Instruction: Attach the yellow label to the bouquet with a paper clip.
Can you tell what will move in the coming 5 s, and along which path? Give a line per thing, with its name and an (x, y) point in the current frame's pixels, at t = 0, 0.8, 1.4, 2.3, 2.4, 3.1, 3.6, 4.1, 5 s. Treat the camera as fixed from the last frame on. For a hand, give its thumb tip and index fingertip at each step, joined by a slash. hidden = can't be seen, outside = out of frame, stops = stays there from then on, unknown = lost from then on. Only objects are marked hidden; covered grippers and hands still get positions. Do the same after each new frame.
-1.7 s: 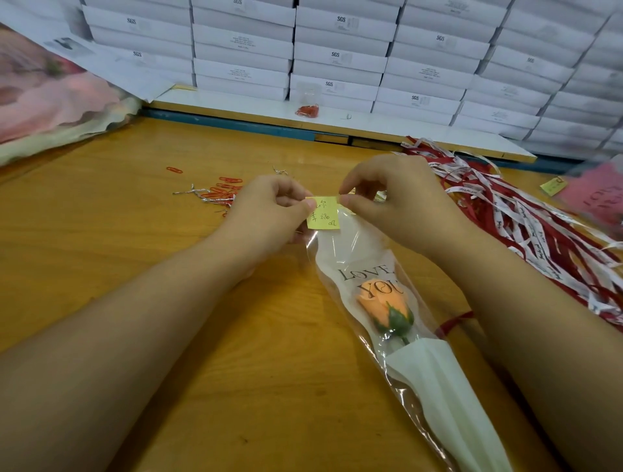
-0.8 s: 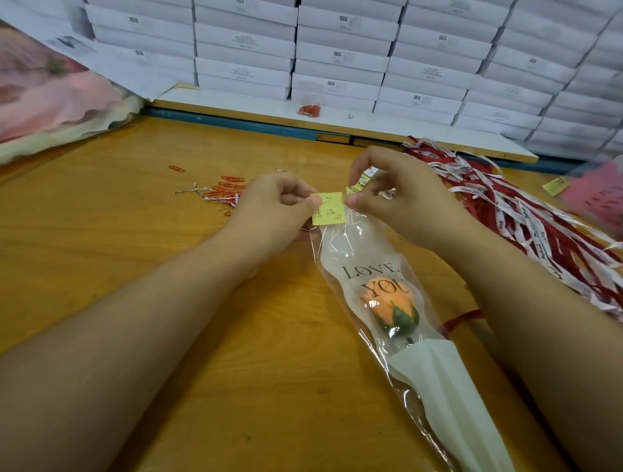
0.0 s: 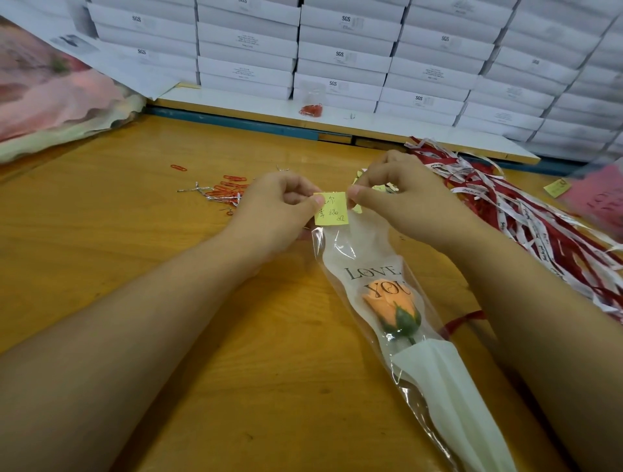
orange rose bouquet in white wrap: (408, 335) (420, 341) (416, 339) (416, 338) (415, 338) (413, 339) (417, 341) (414, 340) (412, 339)
red paper clip: hidden hidden hidden hidden hidden (278, 166) (346, 194) (336, 198) (350, 180)
left hand: (320, 194)/(324, 198) (327, 179)/(327, 203) (302, 168)/(311, 182) (243, 190)/(239, 188) (240, 186)/(239, 177) (281, 158)/(277, 169) (348, 190)/(341, 202) (336, 186)/(341, 196) (326, 191)/(339, 184)
right hand: (340, 187)/(344, 206) (333, 177)/(332, 197) (339, 184)/(336, 202) (343, 188)/(341, 204) (341, 190)/(340, 204) (339, 188)/(339, 203) (336, 188)/(333, 200) (337, 185)/(334, 198) (359, 165)/(351, 164)

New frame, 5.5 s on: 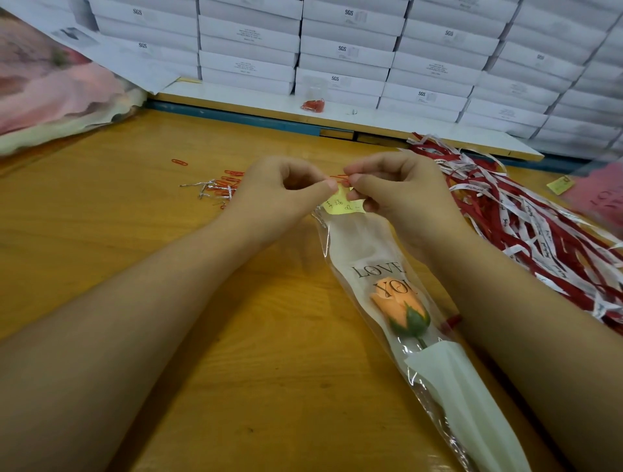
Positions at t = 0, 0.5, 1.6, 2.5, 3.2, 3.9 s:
yellow handwritten label: (337, 203) (331, 207) (335, 211) (336, 208) (331, 207) (324, 202)
left hand: (336, 180)/(342, 186) (331, 181)/(337, 192) (338, 191)/(345, 186) (336, 187)/(339, 186) (331, 183)/(332, 179) (328, 179)/(330, 175)
right hand: (350, 180)/(341, 169) (330, 192)/(326, 183) (345, 168)/(337, 164) (346, 176)/(332, 174) (334, 187)/(340, 179) (324, 197)/(332, 182)

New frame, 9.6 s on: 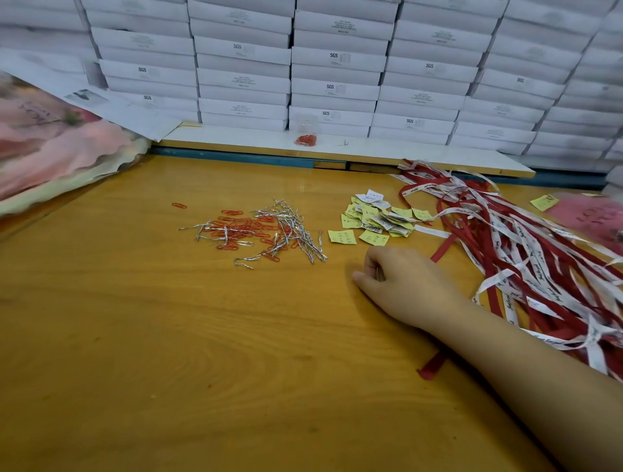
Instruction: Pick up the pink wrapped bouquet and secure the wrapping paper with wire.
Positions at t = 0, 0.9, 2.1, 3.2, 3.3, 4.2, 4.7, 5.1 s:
pink wrapped rose bouquet: hidden hidden hidden hidden (296, 257) (344, 307) (348, 310) (344, 312)

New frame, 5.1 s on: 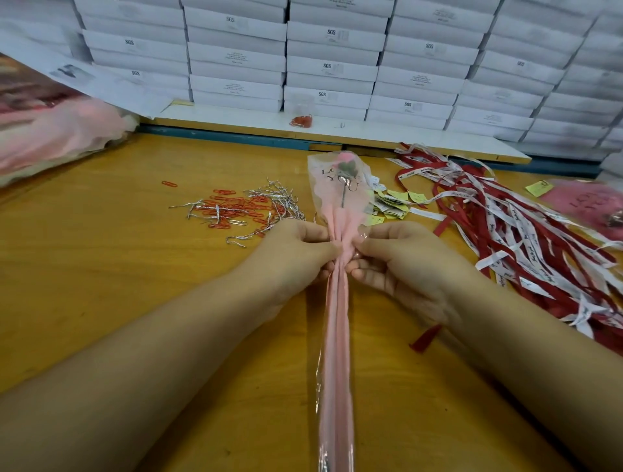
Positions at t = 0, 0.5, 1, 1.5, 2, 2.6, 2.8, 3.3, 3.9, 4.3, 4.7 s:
pink wrapped rose bouquet: (338, 290) (345, 287) (337, 294) (352, 290) (364, 283) (339, 282) (339, 281) (345, 282) (361, 275) stops
left hand: (340, 244)/(346, 254) (340, 241)/(352, 241) (344, 246)/(346, 266) (335, 251)/(353, 265) (349, 245)/(364, 238) (335, 232)/(350, 253) (339, 233)/(357, 243) (343, 235)/(367, 243) (281, 215)/(284, 201) (255, 233)/(249, 235) (247, 214)/(245, 220)
right hand: (347, 242)/(339, 244) (342, 246)/(347, 252) (346, 248)/(341, 263) (340, 243)/(345, 261) (347, 239)/(348, 248) (338, 234)/(332, 252) (337, 238)/(333, 247) (346, 232)/(347, 257) (354, 223)/(353, 233) (351, 225)/(352, 237) (351, 229)/(353, 240)

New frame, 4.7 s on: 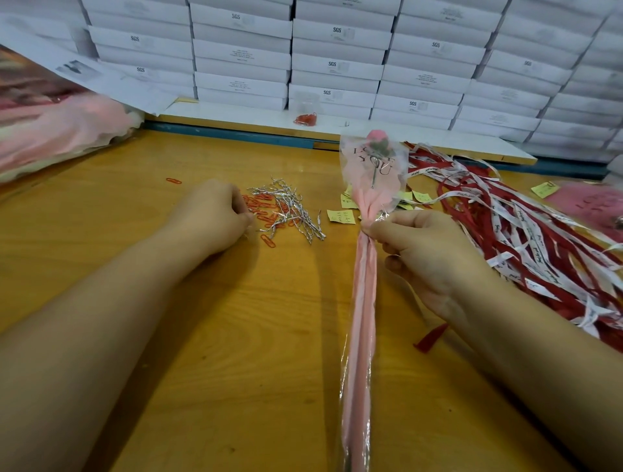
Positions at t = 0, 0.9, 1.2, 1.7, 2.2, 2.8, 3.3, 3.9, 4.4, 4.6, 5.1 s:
pink wrapped rose bouquet: (365, 277) (361, 282) (356, 280) (356, 279) (358, 278) (354, 277) (363, 276) (371, 274) (377, 275) (382, 274) (384, 281)
left hand: (253, 211)/(251, 217) (348, 215)/(356, 232) (352, 214)/(351, 242) (349, 220)/(339, 262) (348, 223)/(350, 234) (343, 235)/(348, 241) (342, 231)/(355, 228) (354, 237)/(365, 228) (354, 232)/(368, 224) (349, 227)/(359, 224) (340, 238)/(351, 224)
right hand: (358, 227)/(360, 239) (352, 229)/(353, 241) (345, 234)/(342, 246) (336, 239)/(331, 252) (339, 234)/(334, 248) (343, 224)/(334, 238) (352, 227)/(340, 223) (340, 239)/(325, 235) (344, 236)/(341, 244) (354, 219)/(343, 227) (346, 232)/(335, 246)

